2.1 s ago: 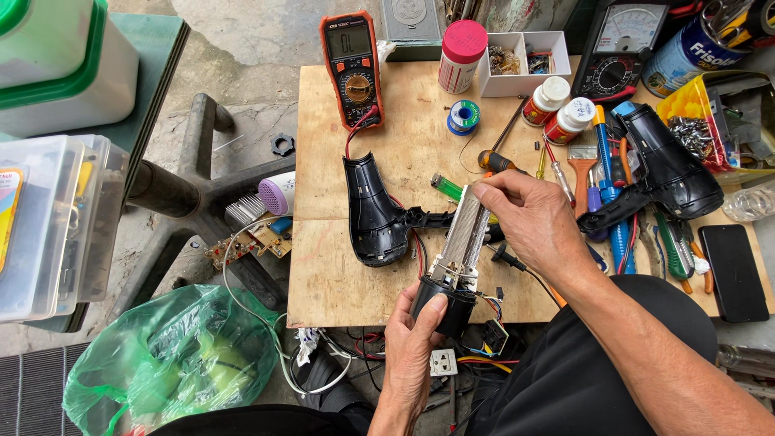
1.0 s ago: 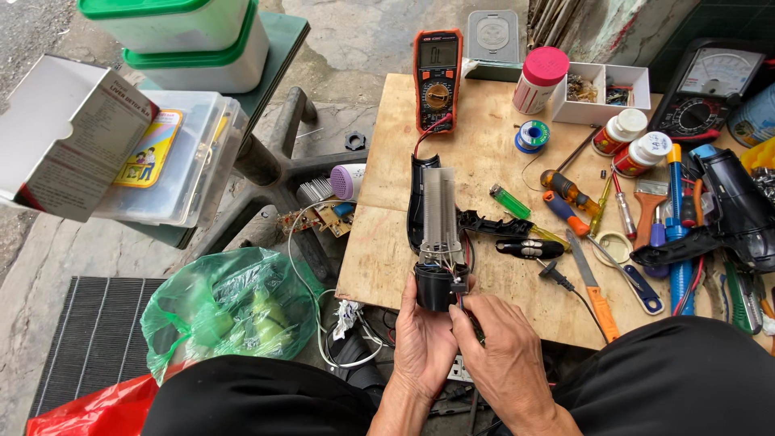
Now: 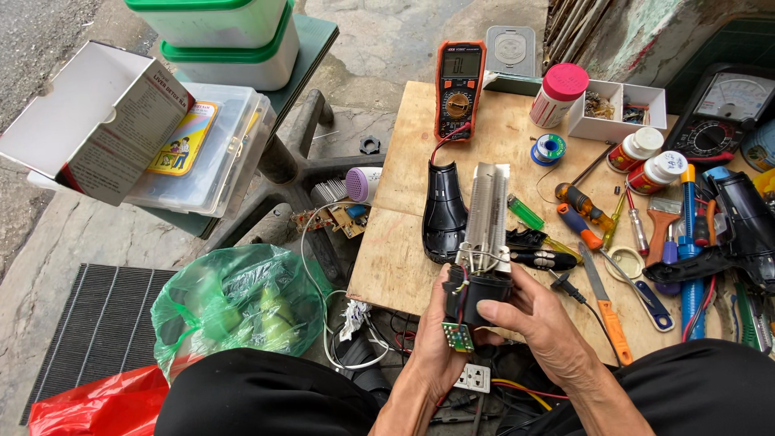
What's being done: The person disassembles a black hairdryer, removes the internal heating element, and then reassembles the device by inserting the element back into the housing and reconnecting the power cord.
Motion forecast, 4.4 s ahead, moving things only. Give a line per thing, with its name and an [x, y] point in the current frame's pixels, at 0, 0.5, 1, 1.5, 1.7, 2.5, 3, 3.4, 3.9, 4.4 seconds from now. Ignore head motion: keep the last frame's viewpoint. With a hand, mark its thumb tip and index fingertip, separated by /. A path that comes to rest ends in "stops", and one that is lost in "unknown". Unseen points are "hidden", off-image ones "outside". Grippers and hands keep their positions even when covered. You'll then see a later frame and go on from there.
hairdryer heating element with black motor: [484, 252] [510, 250] [513, 250] [461, 243] [471, 242] [446, 200] [453, 202] [449, 200] [454, 202] [435, 203]
black hairdryer housing half: [444, 222] [444, 222] [444, 222] [444, 222] [444, 222] [444, 222] [444, 222] [444, 222] [469, 205] [448, 208]
small green switch circuit board: [458, 335] [470, 321] [458, 308] [474, 285] [480, 276] [501, 247] [508, 230] [498, 227] [511, 225] [480, 262]
black power cord with strain relief: hidden hidden hidden hidden hidden [521, 326] [527, 295] [517, 285] [518, 282] [503, 288]
left hand: [443, 267]/[487, 275] [465, 293]/[468, 281] [481, 299]/[474, 278] [462, 274]/[470, 244] [488, 300]/[490, 249] [477, 233]/[437, 217] [470, 235]/[434, 226] [471, 232]/[429, 217] [455, 202]/[427, 223] [426, 216]/[391, 212]
right hand: [484, 306]/[474, 266] [504, 301]/[496, 258] [498, 298]/[515, 245] [496, 281]/[477, 247] [518, 271]/[482, 258] [507, 265]/[505, 256] [515, 236]/[517, 228] [505, 230]/[505, 222] [521, 230]/[521, 221] [470, 264]/[491, 243]

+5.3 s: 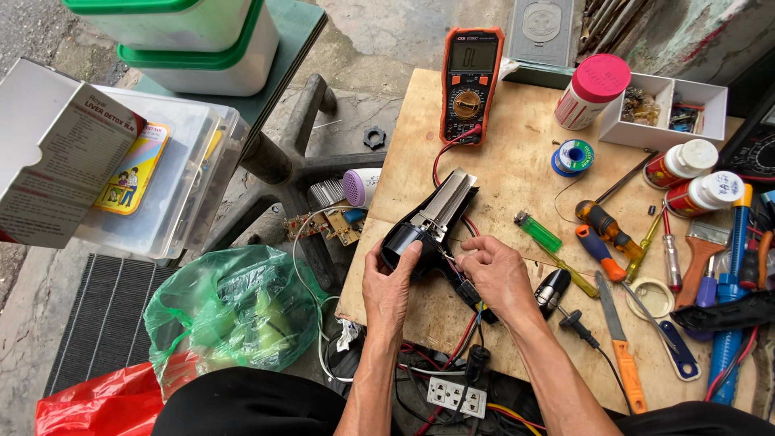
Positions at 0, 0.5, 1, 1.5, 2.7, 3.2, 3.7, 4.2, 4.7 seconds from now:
black hairdryer housing half: [434, 240] [408, 247] [369, 250] [360, 256] [428, 241] [412, 249] [427, 289] [455, 307] [453, 337]
small green switch circuit board: hidden hidden [478, 273] hidden hidden hidden [496, 281] stops
black power cord with strain relief: [476, 361] [476, 361] [476, 361] [476, 361] [476, 361] [476, 361] [495, 342] [506, 356] [503, 358]
left hand: [423, 243]/[386, 238] [424, 242]/[389, 238] [421, 243]/[385, 239] [419, 246]/[384, 242] [415, 244]/[390, 236] [426, 245]/[389, 240] [412, 253]/[378, 242] [462, 339]/[465, 328] [487, 396]/[479, 416]
right hand: [459, 261]/[460, 248] [453, 277]/[468, 264] [465, 278]/[467, 264] [466, 269]/[458, 248] [458, 257]/[465, 266] [459, 264]/[471, 247] [476, 335]/[518, 304] [507, 331]/[519, 314] [509, 335]/[509, 324]

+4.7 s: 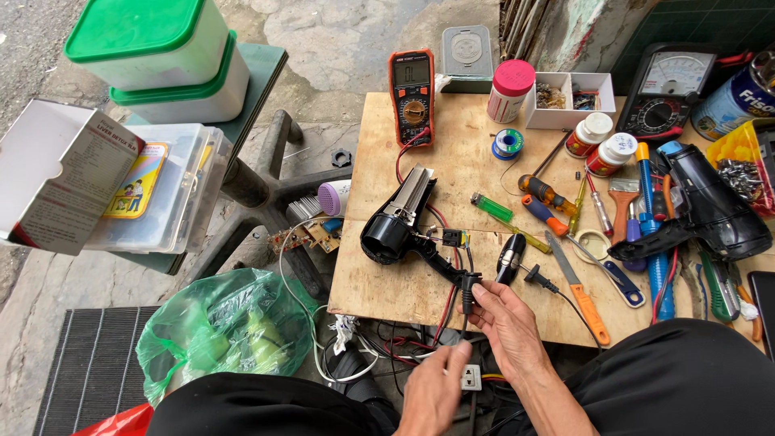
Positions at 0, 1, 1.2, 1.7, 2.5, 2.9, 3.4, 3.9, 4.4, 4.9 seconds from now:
black power cord with strain relief: [467, 298] [479, 297] [478, 298] [480, 299] [480, 310] [480, 304] [477, 304] [475, 303] [474, 306] [481, 303]
left hand: [466, 345]/[463, 370] [451, 275]/[447, 285] [450, 275]/[444, 282] [449, 276]/[451, 282] [446, 275]/[450, 280] [447, 276]/[452, 279] [448, 275]/[452, 280] [468, 285]/[459, 281] [453, 279]/[454, 286] [451, 278]/[455, 282]
right hand: [475, 290]/[475, 284] [475, 305]/[479, 296] [472, 307]/[476, 301] [471, 306]/[484, 297] [483, 305]/[484, 292] [472, 314]/[481, 298] [466, 313]/[480, 302] [463, 315]/[474, 301] [469, 321]/[481, 295] [474, 311]/[485, 294]

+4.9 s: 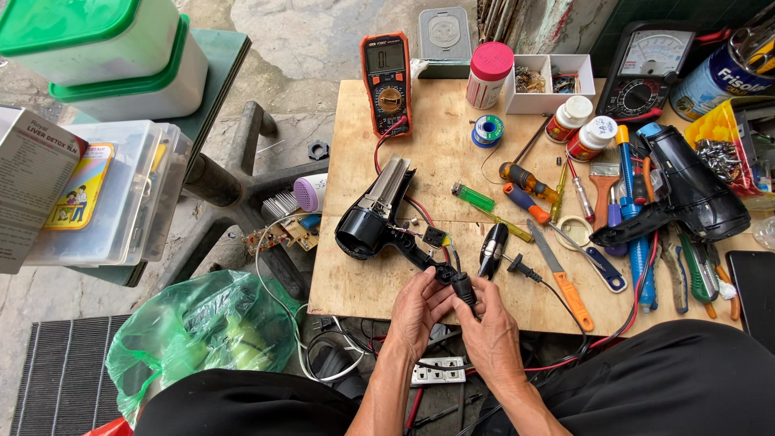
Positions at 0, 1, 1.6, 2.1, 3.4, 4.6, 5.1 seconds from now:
small green switch circuit board: [436, 237] [436, 237] [436, 237] [436, 237] [436, 237] [412, 261] [413, 261]
black power cord with strain relief: [465, 292] [461, 294] [459, 294] [459, 294] [454, 303] [435, 321] [435, 320]
left hand: [433, 269]/[438, 273] [434, 269]/[442, 271] [434, 268]/[442, 272] [454, 276]/[446, 278] [440, 287]/[449, 280] [426, 302]/[411, 281] [427, 301]/[412, 281]
right hand: [458, 301]/[468, 283] [470, 296]/[464, 282] [465, 293]/[459, 285] [463, 294]/[460, 288] [452, 309]/[462, 301] [418, 265]/[419, 268] [418, 269]/[421, 270]

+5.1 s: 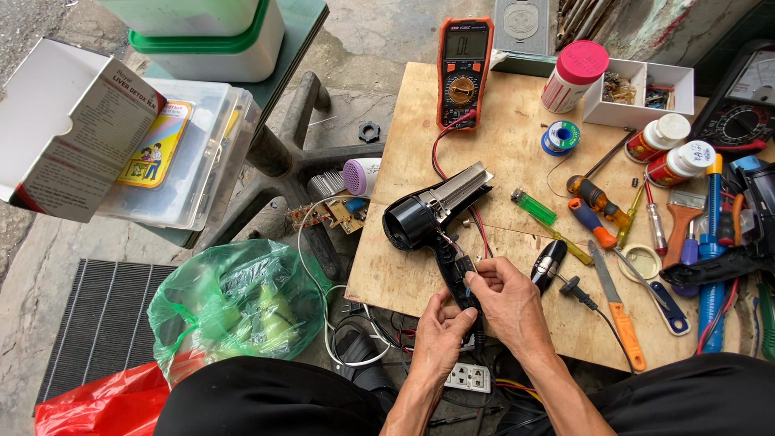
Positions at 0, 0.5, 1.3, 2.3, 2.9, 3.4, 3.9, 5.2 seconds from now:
hairdryer heating element with black motor: [434, 205] [432, 204] [431, 206] [428, 206] [430, 209] [430, 209] [429, 209] [396, 224]
black hairdryer housing half: [440, 226] [437, 225] [437, 227] [433, 229] [436, 231] [436, 231] [435, 230] [409, 210]
small green switch circuit board: [466, 268] [469, 278] [464, 282] [455, 274] stops
black power cord with strain relief: [477, 331] [476, 332] [477, 331] [473, 329] [470, 333] [472, 330] [472, 331] [491, 315]
left hand: [473, 311]/[457, 285] [473, 307]/[453, 280] [474, 309]/[456, 284] [464, 304]/[452, 283] [450, 289]/[453, 274] [450, 290]/[453, 277] [451, 287]/[454, 277] [449, 283]/[445, 279]
right hand: [471, 277]/[473, 278] [457, 279]/[462, 279] [468, 278]/[463, 270] [470, 280]/[468, 270] [459, 276]/[457, 276] [459, 276]/[467, 265] [461, 275]/[459, 273] [480, 312]/[481, 272]

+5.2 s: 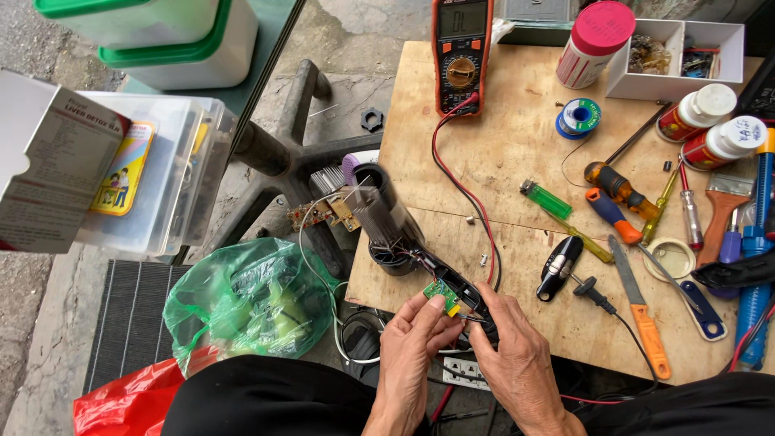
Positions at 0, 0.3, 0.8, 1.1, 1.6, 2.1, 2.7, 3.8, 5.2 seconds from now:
hairdryer heating element with black motor: [385, 233] [348, 266] [377, 304] [377, 304] [405, 312] [399, 313] [396, 308] [456, 237] [491, 204]
black hairdryer housing half: [397, 218] [383, 231] [394, 230] [401, 223] [458, 208] [462, 207] [463, 217] [501, 197] [484, 177]
small green switch circuit board: [442, 297] [432, 308] [434, 310] [435, 309] [463, 282] [470, 285] [463, 288] [482, 269] [480, 265]
black power cord with strain relief: [489, 329] [483, 343] [479, 349] [483, 346] [509, 338] [507, 332] [492, 353] hidden hidden
left hand: [441, 298]/[439, 290] [430, 307]/[432, 301] [432, 311]/[434, 302] [431, 310]/[434, 304] [387, 336]/[383, 327] [415, 324]/[394, 315] [410, 328]/[387, 302] [510, 271]/[447, 209] [452, 230]/[466, 179]
right hand: [478, 324]/[478, 283] [458, 337]/[463, 294] [467, 316]/[459, 293] [473, 309]/[466, 286] [506, 290]/[495, 273] [512, 292]/[509, 278] [471, 294]/[472, 277] [471, 285]/[489, 269] [483, 282]/[492, 253]

